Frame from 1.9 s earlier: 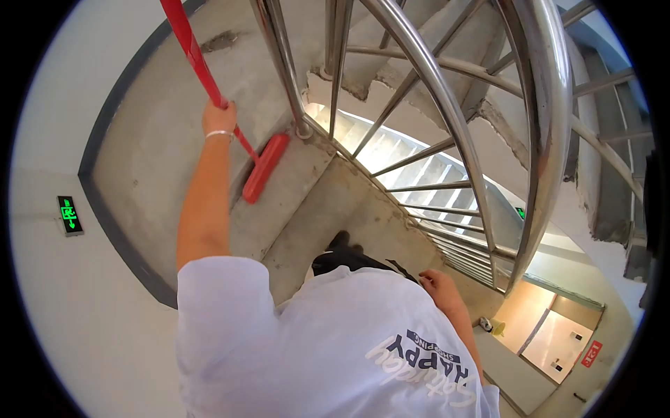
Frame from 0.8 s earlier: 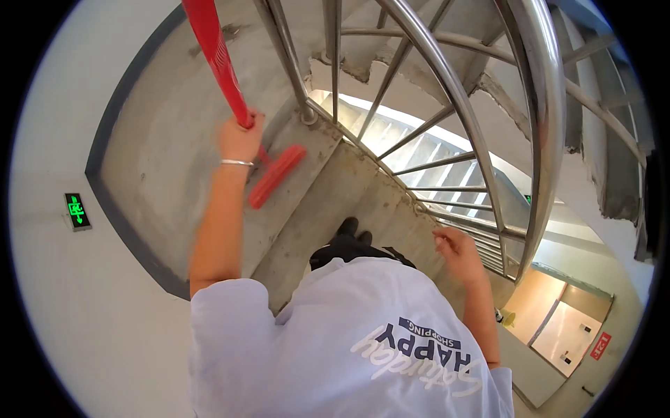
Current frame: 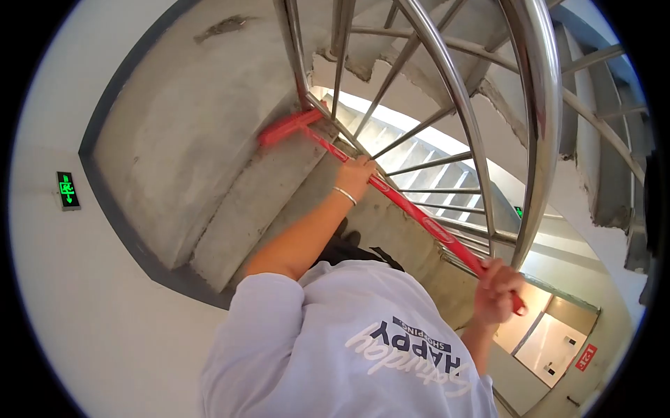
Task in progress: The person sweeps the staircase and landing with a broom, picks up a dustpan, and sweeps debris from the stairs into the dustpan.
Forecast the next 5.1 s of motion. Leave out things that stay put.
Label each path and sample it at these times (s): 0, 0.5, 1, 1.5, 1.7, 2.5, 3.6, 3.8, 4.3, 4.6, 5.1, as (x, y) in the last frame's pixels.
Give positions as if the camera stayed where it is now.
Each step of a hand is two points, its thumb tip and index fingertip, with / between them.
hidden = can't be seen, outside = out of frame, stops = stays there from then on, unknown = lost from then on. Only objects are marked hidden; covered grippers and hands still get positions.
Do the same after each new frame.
red long-handled broom: (375, 183) (396, 224) (389, 236) (369, 254) (369, 256) (368, 235) (362, 258) (354, 232) (353, 236) (372, 192) (384, 204)
left hand: (377, 174)/(373, 172) (389, 212)/(379, 212) (384, 224)/(374, 224) (367, 238)/(361, 238) (367, 235)/(360, 233) (373, 213)/(367, 211) (364, 236)/(359, 234) (361, 211)/(357, 207) (357, 215)/(349, 212) (365, 184)/(362, 179) (378, 195)/(371, 193)
right hand: (506, 294)/(501, 292) (520, 315)/(513, 314) (516, 316)/(509, 316) (475, 356)/(471, 352) (469, 369)/(465, 367) (471, 351)/(468, 350) (465, 373)/(463, 373) (444, 335)/(442, 335) (485, 334)/(485, 330) (507, 251)/(504, 256) (513, 280)/(509, 279)

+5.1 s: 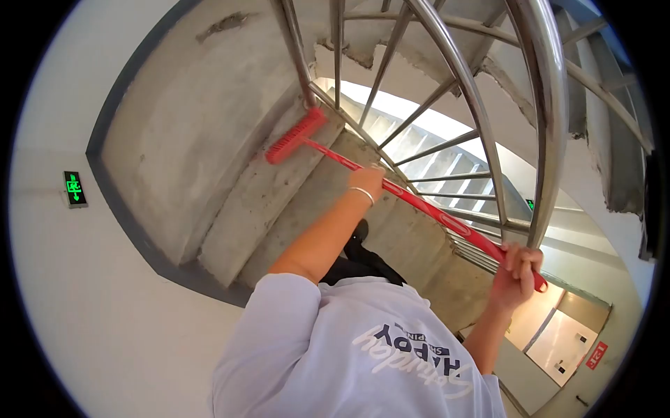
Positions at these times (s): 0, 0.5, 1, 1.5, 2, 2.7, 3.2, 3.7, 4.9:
red long-handled broom: (388, 186) (391, 208) (366, 226) (314, 230) (312, 248) (269, 262) (251, 288) (254, 228) (178, 257)
left hand: (384, 180)/(376, 178) (386, 203)/(383, 198) (364, 213)/(364, 208) (325, 207)/(321, 204) (332, 222)/(322, 219) (288, 238)/(280, 240) (270, 269)/(260, 273) (268, 221)/(262, 224) (203, 243)/(196, 243)
right hand: (529, 262)/(525, 262) (523, 299)/(520, 297) (494, 355)/(493, 349) (361, 369)/(362, 356) (386, 398)/(391, 387) (372, 376)/(380, 365) (388, 361)/(396, 349) (343, 213)/(342, 203) (132, 180)/(142, 174)

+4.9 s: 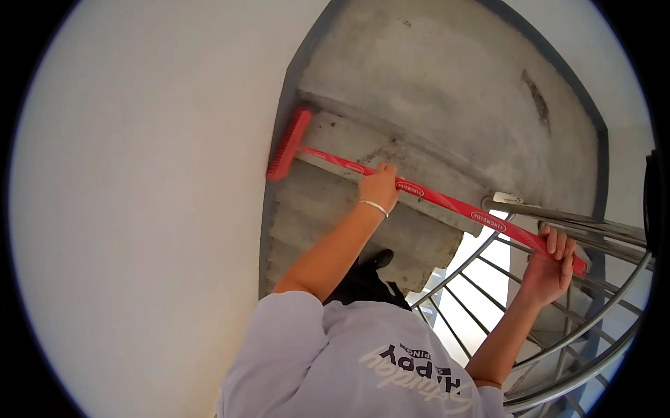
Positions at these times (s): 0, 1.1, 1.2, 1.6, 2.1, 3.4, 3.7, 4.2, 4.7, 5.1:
red long-handled broom: (403, 186) (413, 191) (407, 175) (407, 182) (412, 201) (443, 202) (398, 236) (403, 229) (427, 201) (417, 174)
left hand: (395, 187)/(391, 175) (404, 188)/(399, 179) (399, 173)/(393, 167) (395, 181)/(393, 172) (442, 229)/(440, 221) (431, 188)/(433, 180) (412, 260)/(415, 247) (390, 219)/(387, 210) (411, 198)/(410, 189) (393, 168)/(388, 160)
right hand: (570, 256)/(567, 260) (580, 294)/(575, 294) (566, 266)/(565, 267) (563, 266)/(561, 265) (581, 336)/(576, 339) (512, 346)/(504, 343) (504, 381)/(499, 378) (536, 315)/(532, 313) (561, 276)/(557, 280) (549, 216)/(546, 224)

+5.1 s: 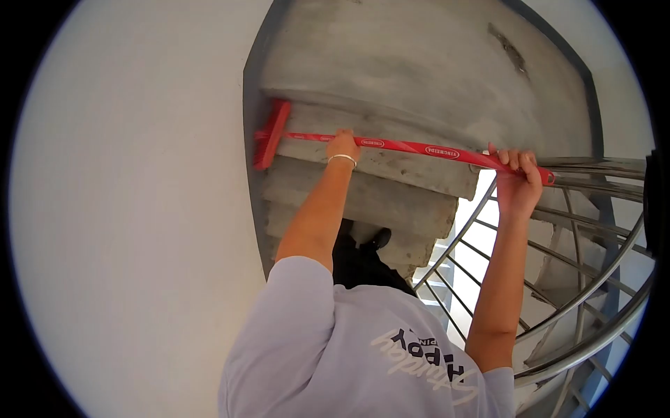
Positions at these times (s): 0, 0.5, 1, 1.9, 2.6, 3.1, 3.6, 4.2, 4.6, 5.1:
red long-handled broom: (372, 143) (361, 133) (353, 146) (371, 198) (434, 230) (438, 242) (449, 264) (424, 304) (406, 315) (398, 313)
left hand: (356, 144)/(350, 137) (353, 139)/(345, 134) (350, 152)/(342, 142) (362, 194)/(353, 189) (426, 226)/(424, 217) (418, 229)/(417, 222) (427, 250)/(428, 242) (402, 261)/(402, 254) (392, 255)/(393, 249) (389, 261)/(387, 255)
right hand: (526, 156)/(525, 167) (527, 127)/(528, 139) (515, 167)/(514, 177) (530, 242)/(527, 249) (557, 335)/(550, 340) (524, 339)/(518, 343) (504, 365)/(498, 367) (426, 401)/(419, 401) (410, 401)/(403, 401) (395, 389)/(390, 388)

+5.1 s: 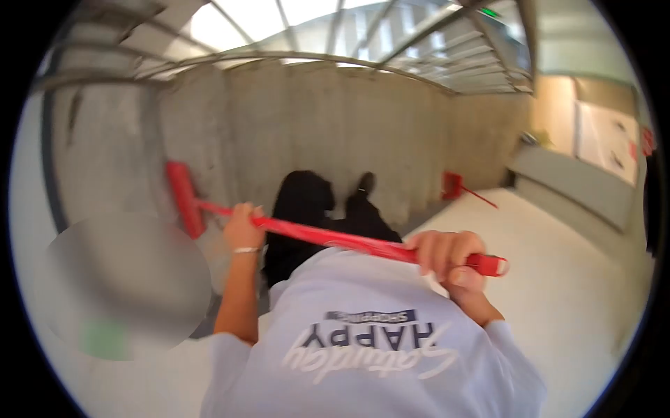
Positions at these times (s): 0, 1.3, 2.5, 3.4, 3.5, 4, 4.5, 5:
red long-handled broom: (293, 230) (368, 191) (527, 203) (490, 218) (486, 215) (498, 220) (500, 215) (456, 196)
left hand: (260, 209)/(252, 215) (285, 188)/(277, 191) (502, 194)/(504, 188) (480, 129)/(477, 121) (489, 124)/(486, 117) (507, 119)/(503, 114) (527, 136)/(525, 134) (512, 132)/(511, 130)
right hand: (456, 277)/(459, 270) (491, 194)/(490, 193) (560, 257)/(558, 246) (492, 233)/(486, 231) (490, 228)/(484, 227) (500, 233)/(496, 233) (499, 227)/(498, 223) (452, 199)/(446, 197)

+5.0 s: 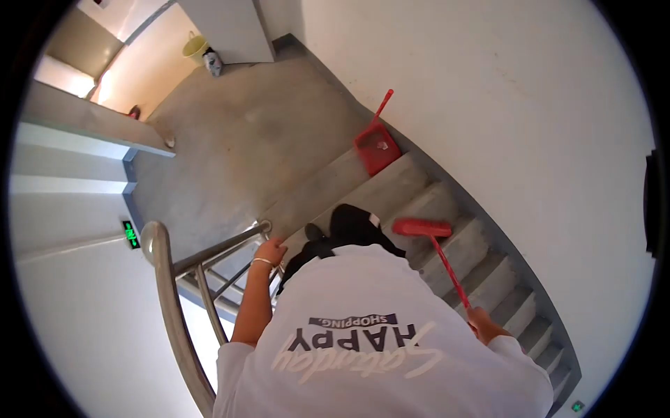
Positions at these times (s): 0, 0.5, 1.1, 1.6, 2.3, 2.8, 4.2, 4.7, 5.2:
red long-handled broom: (450, 271) (456, 262) (382, 233) (350, 182) (305, 182) (313, 138) (246, 126) (219, 128) (163, 147)
red long-handled dustpan: (377, 148) (377, 148) (377, 148) (375, 146) (336, 128) (308, 122) (301, 146) (296, 150) (288, 145)
left hand: (285, 247)/(280, 243) (272, 183)/(270, 179) (368, 105)/(369, 99) (387, 102)/(382, 101) (310, 59)/(309, 61) (297, 71)/(295, 73) (280, 117)/(282, 116) (276, 118)/(277, 117) (270, 113)/(271, 115)
right hand: (468, 307)/(469, 317) (477, 296)/(480, 306) (352, 275)/(342, 283) (297, 187)/(288, 194) (243, 174)/(235, 176) (282, 154)/(292, 157) (209, 113)/(213, 123) (194, 113)/(197, 124) (164, 138)/(165, 141)

